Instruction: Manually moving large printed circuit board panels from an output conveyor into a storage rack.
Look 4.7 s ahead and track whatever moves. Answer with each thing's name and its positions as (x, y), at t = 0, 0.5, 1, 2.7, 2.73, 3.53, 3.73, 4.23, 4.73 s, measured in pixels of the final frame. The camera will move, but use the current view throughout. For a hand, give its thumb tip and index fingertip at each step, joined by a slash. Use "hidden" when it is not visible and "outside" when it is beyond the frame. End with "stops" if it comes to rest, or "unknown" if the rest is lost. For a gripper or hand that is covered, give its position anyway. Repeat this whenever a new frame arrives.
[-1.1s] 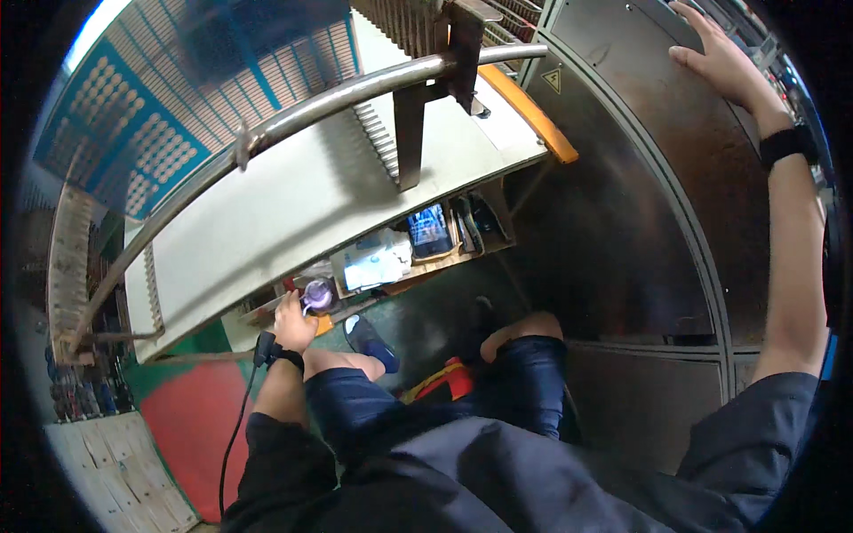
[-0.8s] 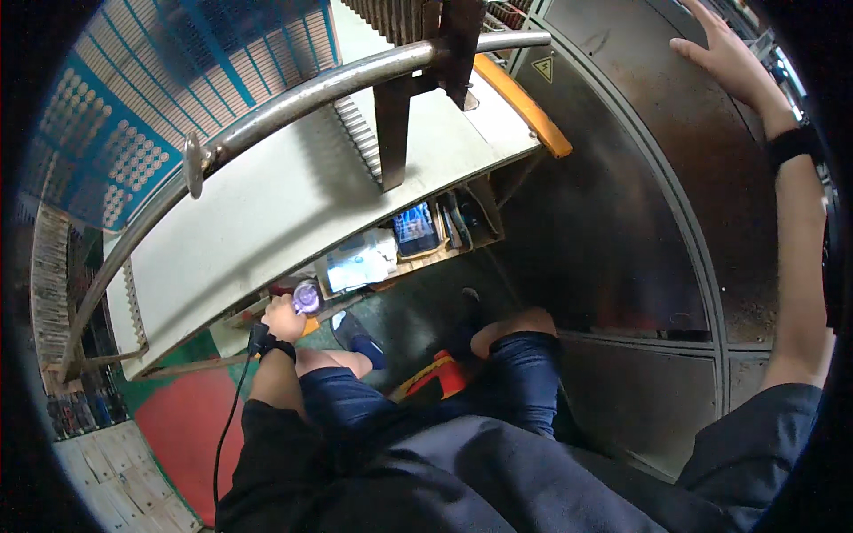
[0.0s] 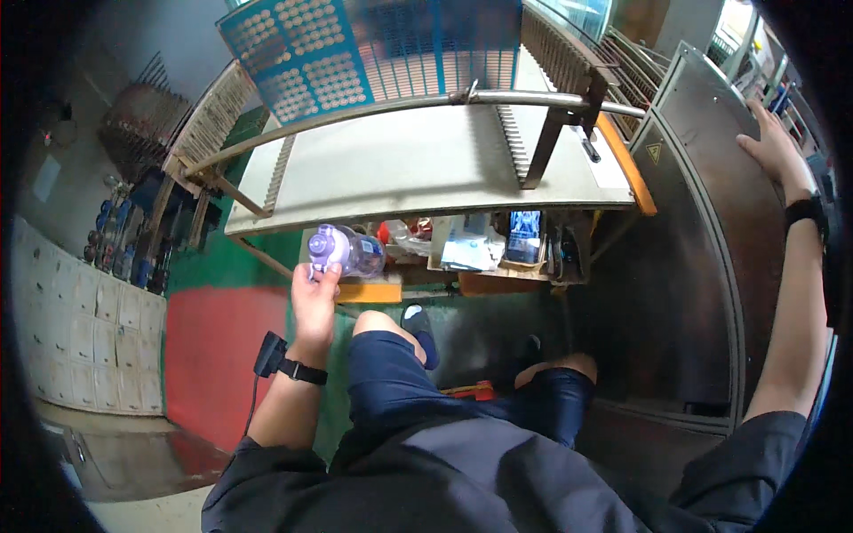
purple water bottle: (346, 252) (344, 251) (416, 348) hidden hidden hidden hidden (416, 377) (431, 393)
left hand: (334, 267)/(322, 275) (326, 256)/(316, 263) (365, 378)/(334, 352) unknown
right hand: (748, 135)/(749, 94) (741, 130)/(745, 91) (741, 128)/(745, 91) (734, 137)/(741, 115) (732, 135)/(739, 114) (733, 134)/(744, 119) (737, 134)/(745, 120) (700, 153)/(700, 102) (435, 411)/(402, 375)

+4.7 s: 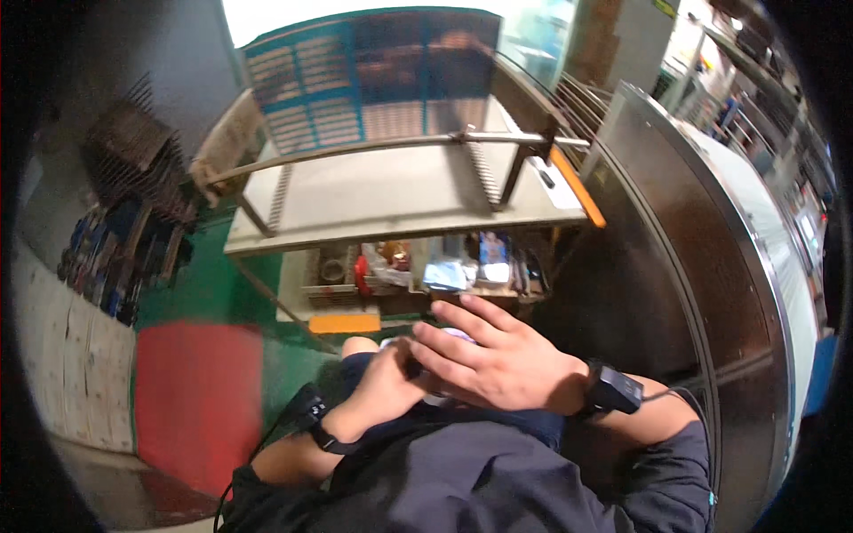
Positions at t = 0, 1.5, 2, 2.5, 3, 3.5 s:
purple water bottle: (446, 366) (402, 316) (394, 300) (391, 296) (402, 282) (402, 282)
left hand: (438, 372)/(431, 350) (387, 326)/(380, 317) (383, 318)/(379, 306) (379, 310)/(372, 296) (377, 303)/(375, 282) (397, 295)/(398, 274)
right hand: (451, 382)/(424, 347) (690, 164)/(694, 130) (702, 165)/(704, 132) (701, 162)/(703, 131) (692, 163)/(694, 132) (688, 160)/(693, 128)

